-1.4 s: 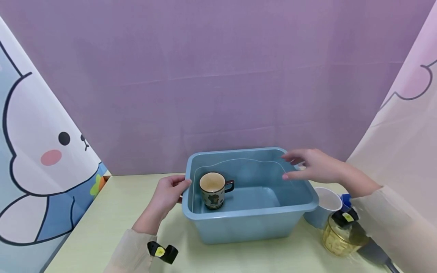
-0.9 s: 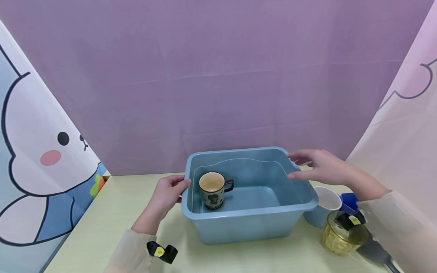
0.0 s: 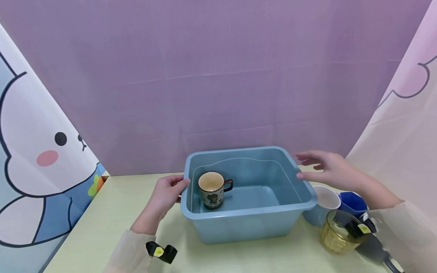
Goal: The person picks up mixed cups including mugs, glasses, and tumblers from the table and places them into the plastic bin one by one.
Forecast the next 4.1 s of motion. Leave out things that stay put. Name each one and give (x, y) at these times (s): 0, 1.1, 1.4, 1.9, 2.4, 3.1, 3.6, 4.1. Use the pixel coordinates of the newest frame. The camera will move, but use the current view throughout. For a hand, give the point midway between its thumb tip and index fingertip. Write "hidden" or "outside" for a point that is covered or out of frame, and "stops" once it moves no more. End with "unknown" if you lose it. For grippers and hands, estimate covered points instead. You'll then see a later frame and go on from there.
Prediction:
right hand: (296, 166) (311, 171) (316, 175) (319, 181) (320, 184) (320, 189) (320, 191) (317, 193)

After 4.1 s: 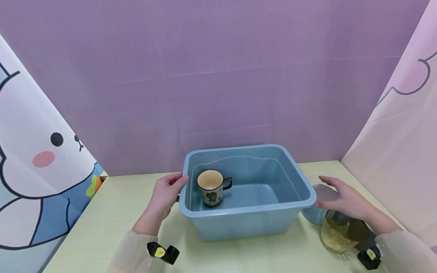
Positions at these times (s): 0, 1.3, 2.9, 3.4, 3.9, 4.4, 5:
light blue cup with white interior: (320, 205) (319, 204) (319, 201) (320, 197) (321, 194) (321, 192) (322, 189)
right hand: (317, 190) (317, 195) (317, 191) (318, 186) (318, 183) (318, 181) (320, 178)

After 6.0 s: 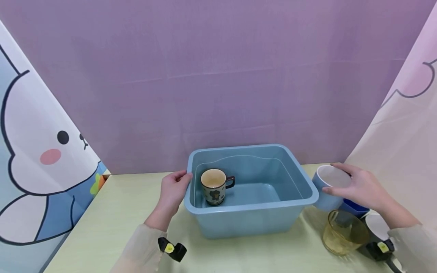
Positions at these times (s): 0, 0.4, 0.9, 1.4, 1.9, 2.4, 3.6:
light blue cup with white interior: (330, 188) (333, 187) (337, 182) (337, 175) (335, 171) (334, 168) hidden
right hand: (328, 176) (331, 175) (337, 169) (337, 162) (334, 159) (333, 155) unknown

